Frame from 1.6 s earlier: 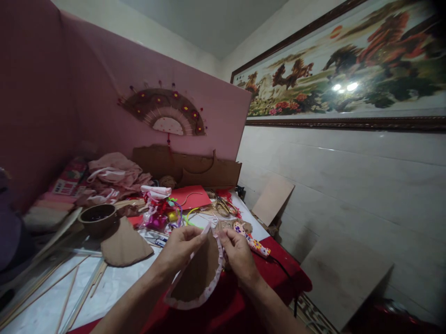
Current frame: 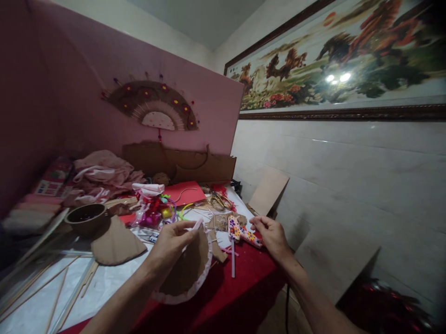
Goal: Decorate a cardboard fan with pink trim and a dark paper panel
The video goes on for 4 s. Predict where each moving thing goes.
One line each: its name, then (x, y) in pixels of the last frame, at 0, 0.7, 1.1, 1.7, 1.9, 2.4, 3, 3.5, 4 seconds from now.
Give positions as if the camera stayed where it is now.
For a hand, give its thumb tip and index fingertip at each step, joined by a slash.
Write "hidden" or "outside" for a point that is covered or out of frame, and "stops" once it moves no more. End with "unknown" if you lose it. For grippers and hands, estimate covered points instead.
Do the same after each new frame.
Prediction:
semicircular cardboard fan with pink trim: (187, 266) (190, 242) (200, 233) (212, 222) (208, 221) (184, 267) (180, 273) stops
floral hot glue gun: (240, 232) (242, 229) (243, 226) (277, 204) (277, 209) (218, 226) (198, 230) stops
left hand: (202, 229)/(205, 227) (196, 217)/(197, 218) unknown
right hand: (254, 218)/(250, 225) (245, 239)/(241, 230) (245, 235)/(241, 228) (268, 211)/(265, 209) (261, 217)/(257, 217) (212, 235)/(218, 252) (200, 239)/(200, 243) (201, 242)/(204, 247) (203, 240)/(202, 243)

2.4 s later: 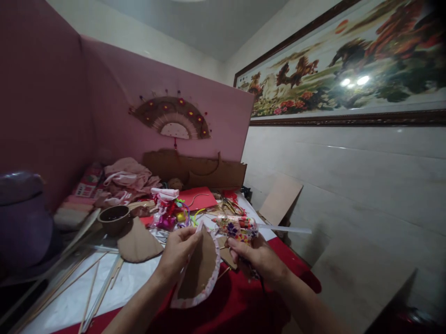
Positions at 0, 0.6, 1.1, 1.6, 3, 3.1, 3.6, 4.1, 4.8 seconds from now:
floral hot glue gun: (237, 228) (216, 230) stops
right hand: (227, 238)/(232, 255) (216, 241)/(216, 246) (217, 244)/(219, 250) (218, 243)/(217, 246) (219, 245)/(213, 242) (219, 244)/(214, 241) (220, 244)/(219, 246) (220, 244)/(220, 250) (218, 244)/(215, 246)

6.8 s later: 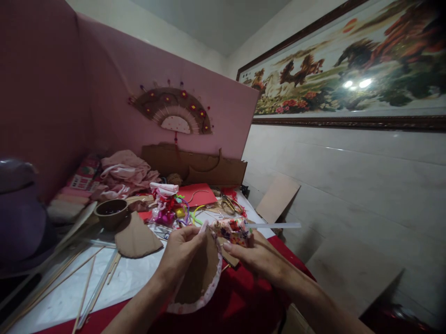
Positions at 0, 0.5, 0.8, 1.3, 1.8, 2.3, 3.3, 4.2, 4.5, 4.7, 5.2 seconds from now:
semicircular cardboard fan with pink trim: (199, 272) (199, 272) (198, 271) (198, 271) (206, 271) (204, 276) (203, 281) (206, 275) (207, 279) (207, 279) (205, 286)
floral hot glue gun: (233, 231) (238, 225) (243, 227) (246, 230) hidden hidden hidden hidden hidden hidden (262, 242)
left hand: (210, 231)/(212, 238) (211, 231)/(209, 241) (210, 230)/(209, 237) (209, 230)/(209, 237) (216, 238)/(219, 240) (221, 239)/(226, 246) (221, 241)/(224, 251) (217, 241)/(222, 242) (219, 242)/(222, 245) (218, 244)/(221, 249) (217, 242)/(219, 251)
right hand: (225, 242)/(220, 244) (229, 234)/(228, 238) unknown

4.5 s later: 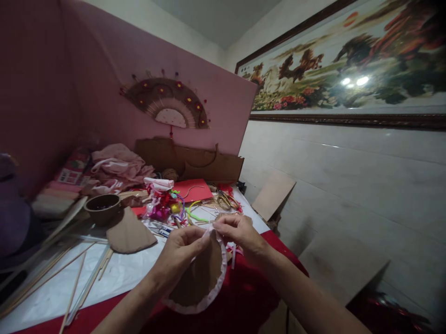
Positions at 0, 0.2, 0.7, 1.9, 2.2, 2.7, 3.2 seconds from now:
semicircular cardboard fan with pink trim: (200, 274) (200, 274) (198, 280) (197, 283) (198, 277) (193, 259) (188, 250)
left hand: (212, 237)/(216, 240) (212, 239)/(215, 243) (211, 237)/(213, 246) (212, 238)/(214, 248) (213, 237)/(215, 246) (200, 223)/(201, 222) (186, 215)/(188, 219)
right hand: (213, 223)/(216, 235) (213, 223)/(217, 234) (211, 230)/(215, 238) (211, 228)/(212, 238) (213, 220)/(211, 230) (199, 228)/(202, 229) (188, 226)/(192, 222)

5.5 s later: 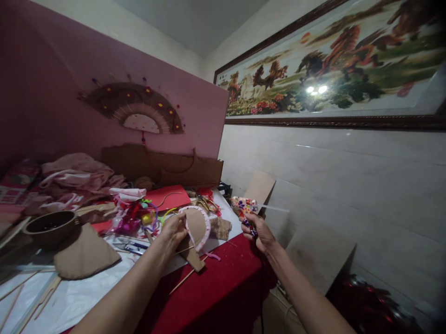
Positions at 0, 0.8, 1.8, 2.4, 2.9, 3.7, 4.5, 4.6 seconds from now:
semicircular cardboard fan with pink trim: (196, 227) (157, 272) (156, 276) stops
floral hot glue gun: (245, 209) (179, 229) (176, 230) (177, 230) (176, 231) (181, 228) (218, 222) (219, 226)
left hand: (187, 205)/(189, 204) (167, 229)/(164, 238) (168, 230)/(169, 239) (169, 230)/(171, 240) (171, 230)/(172, 240) (169, 234)/(166, 243) stops
right hand: (245, 214)/(243, 214) (180, 244)/(185, 258) (178, 244)/(187, 264) (179, 246)/(190, 263) (178, 245)/(189, 260) (180, 242)/(190, 258) (219, 227)/(221, 224) (223, 232)/(223, 226)

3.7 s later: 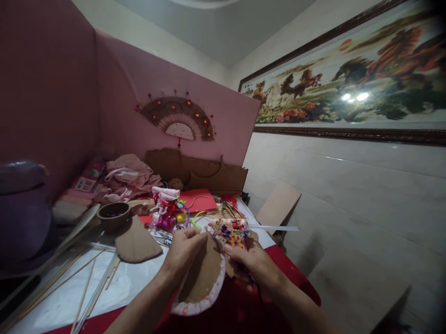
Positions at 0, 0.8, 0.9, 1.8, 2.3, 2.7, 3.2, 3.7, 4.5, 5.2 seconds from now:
semicircular cardboard fan with pink trim: (201, 274) (202, 271) (201, 273) (206, 290) (201, 271) (184, 240) (187, 249) (195, 263) (196, 263) (196, 267)
floral hot glue gun: (232, 231) (253, 230) (252, 234) hidden hidden (269, 253) stops
short thin wooden stick: (229, 251) (229, 251) (229, 251) (229, 251) (229, 251) (208, 258) (218, 216) (215, 220) (215, 224) (215, 226)
left hand: (211, 234)/(208, 242) (208, 233)/(207, 241) (209, 234)/(207, 242) (227, 248)/(226, 257) (214, 233)/(212, 239) (186, 211)/(184, 212) (193, 215)/(192, 219) (207, 227)/(205, 235) (208, 227)/(206, 233) (211, 229)/(208, 237)
right hand: (224, 243)/(231, 261) (251, 235)/(252, 232) (254, 240)/(252, 234) (223, 236)/(228, 245) (229, 219)/(225, 230) (218, 250)/(213, 252) (226, 225)/(224, 229) (224, 227)/(216, 227) (224, 231)/(217, 233) (227, 235)/(220, 239)

